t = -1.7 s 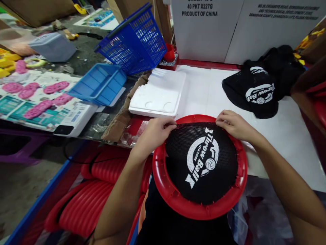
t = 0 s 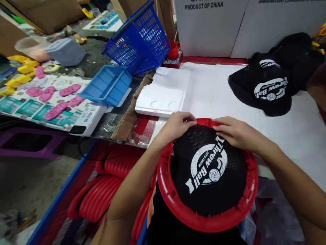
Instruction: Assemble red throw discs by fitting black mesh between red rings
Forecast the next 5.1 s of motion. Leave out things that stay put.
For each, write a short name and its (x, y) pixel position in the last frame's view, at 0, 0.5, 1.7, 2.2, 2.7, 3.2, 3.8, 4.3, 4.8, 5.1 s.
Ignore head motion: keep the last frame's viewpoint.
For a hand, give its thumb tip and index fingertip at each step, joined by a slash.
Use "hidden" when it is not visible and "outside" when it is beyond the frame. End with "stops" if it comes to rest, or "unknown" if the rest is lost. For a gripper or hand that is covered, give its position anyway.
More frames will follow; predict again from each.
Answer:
red plastic ring with pegs: (207, 175) (206, 176) (207, 177) (219, 156) (231, 161) (217, 174) (207, 168) (206, 171) (213, 176) (206, 173)
black mesh with white logo: (208, 168) (207, 170) (208, 170) (219, 152) (230, 156) (216, 167) (207, 162) (206, 166) (211, 168) (206, 167)
left hand: (196, 122)/(197, 124) (203, 129)/(207, 129) (204, 125)/(206, 125) (206, 139)/(202, 134) (201, 139)/(202, 140) (192, 129)/(193, 130) (186, 124)/(188, 124) (199, 135)/(197, 131) (195, 128)/(196, 129) (221, 130)/(224, 130)
right hand: (219, 134)/(211, 132) (217, 136)/(212, 137) (214, 125)/(216, 130) (238, 123)/(243, 129) (222, 130)/(212, 125) (223, 125)/(221, 127) (218, 122)/(218, 126) (229, 133)/(231, 137) (231, 126)/(233, 130) (227, 131)/(227, 135)

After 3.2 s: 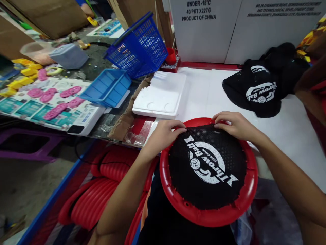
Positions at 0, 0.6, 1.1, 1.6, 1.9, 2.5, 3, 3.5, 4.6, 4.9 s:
red plastic ring with pegs: (209, 171) (200, 167) (199, 169) (205, 174) (198, 171) (199, 174) (206, 171) (208, 173) stops
black mesh with white logo: (208, 165) (200, 161) (199, 164) (203, 166) (198, 166) (199, 168) (205, 166) (208, 168) stops
left hand: (186, 129)/(187, 130) (181, 124)/(183, 124) (193, 135)/(191, 131) (189, 128)/(190, 129) (213, 130)/(217, 130) (214, 126)/(215, 128) (196, 135)/(193, 133) (201, 133)/(201, 132) (201, 128)/(205, 131) (202, 124)/(206, 124)
right hand: (215, 125)/(214, 127) (211, 123)/(212, 127) (220, 133)/(224, 137) (222, 125)/(225, 130) (218, 131)/(219, 135) (216, 128)/(217, 130) (226, 130)/(224, 127) (209, 139)/(203, 133) (212, 125)/(212, 128) (209, 126)/(207, 128)

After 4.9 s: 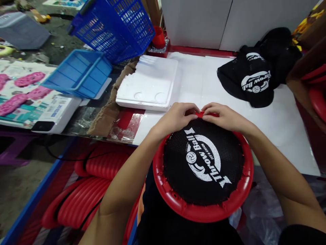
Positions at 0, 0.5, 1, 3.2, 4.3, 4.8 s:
red plastic ring with pegs: (203, 167) (202, 166) (205, 175) (227, 154) (228, 225) (234, 211)
black mesh with white logo: (204, 161) (202, 159) (205, 169) (230, 148) (239, 196) (236, 182)
smooth red plastic ring: hidden hidden hidden hidden (245, 179) (239, 196)
left hand: (197, 116)/(201, 115) (193, 115)/(196, 117) (197, 134)/(198, 127) (217, 193)/(203, 160) unknown
right hand: (204, 117)/(203, 120) (203, 116)/(202, 118) (234, 135)/(234, 138) unknown

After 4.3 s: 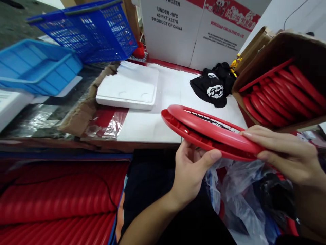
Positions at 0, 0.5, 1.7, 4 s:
red plastic ring with pegs: (209, 140) (211, 139) (218, 147) (225, 80)
black mesh with white logo: (211, 124) (210, 126) (218, 131) (222, 84)
smooth red plastic ring: (214, 127) (212, 132) (219, 139) (225, 79)
left hand: (222, 151)/(209, 137) (224, 158)/(210, 145) (230, 162)/(215, 147) (253, 29)/(235, 47)
right hand: (256, 154)/(251, 135) (252, 164)/(245, 145) (260, 168)/(250, 150) unknown

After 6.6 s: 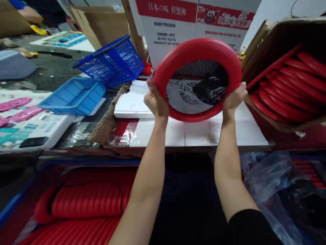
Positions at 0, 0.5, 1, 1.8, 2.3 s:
red plastic ring with pegs: (197, 80) (200, 82) (198, 81) (193, 79) (209, 116)
smooth red plastic ring: (197, 79) (200, 81) (198, 79) (193, 78) (209, 112)
left hand: (145, 79)/(159, 99) (149, 81)/(163, 99) (149, 96)/(166, 97) (149, 98)/(168, 90) (197, 125)/(186, 108)
right hand: (250, 80)/(230, 85) (249, 84)/(234, 89) (241, 96)/(229, 98) (223, 101)/(214, 96) unknown

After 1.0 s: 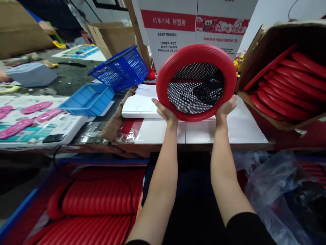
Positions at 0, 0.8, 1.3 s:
red plastic ring with pegs: (196, 83) (191, 82) (205, 113)
smooth red plastic ring: (196, 82) (191, 80) (205, 109)
left hand: (152, 97)/(167, 98) (152, 98)/(169, 92) (194, 121)/(185, 106)
right hand: (237, 96)/(226, 98) (221, 102)/(212, 97) unknown

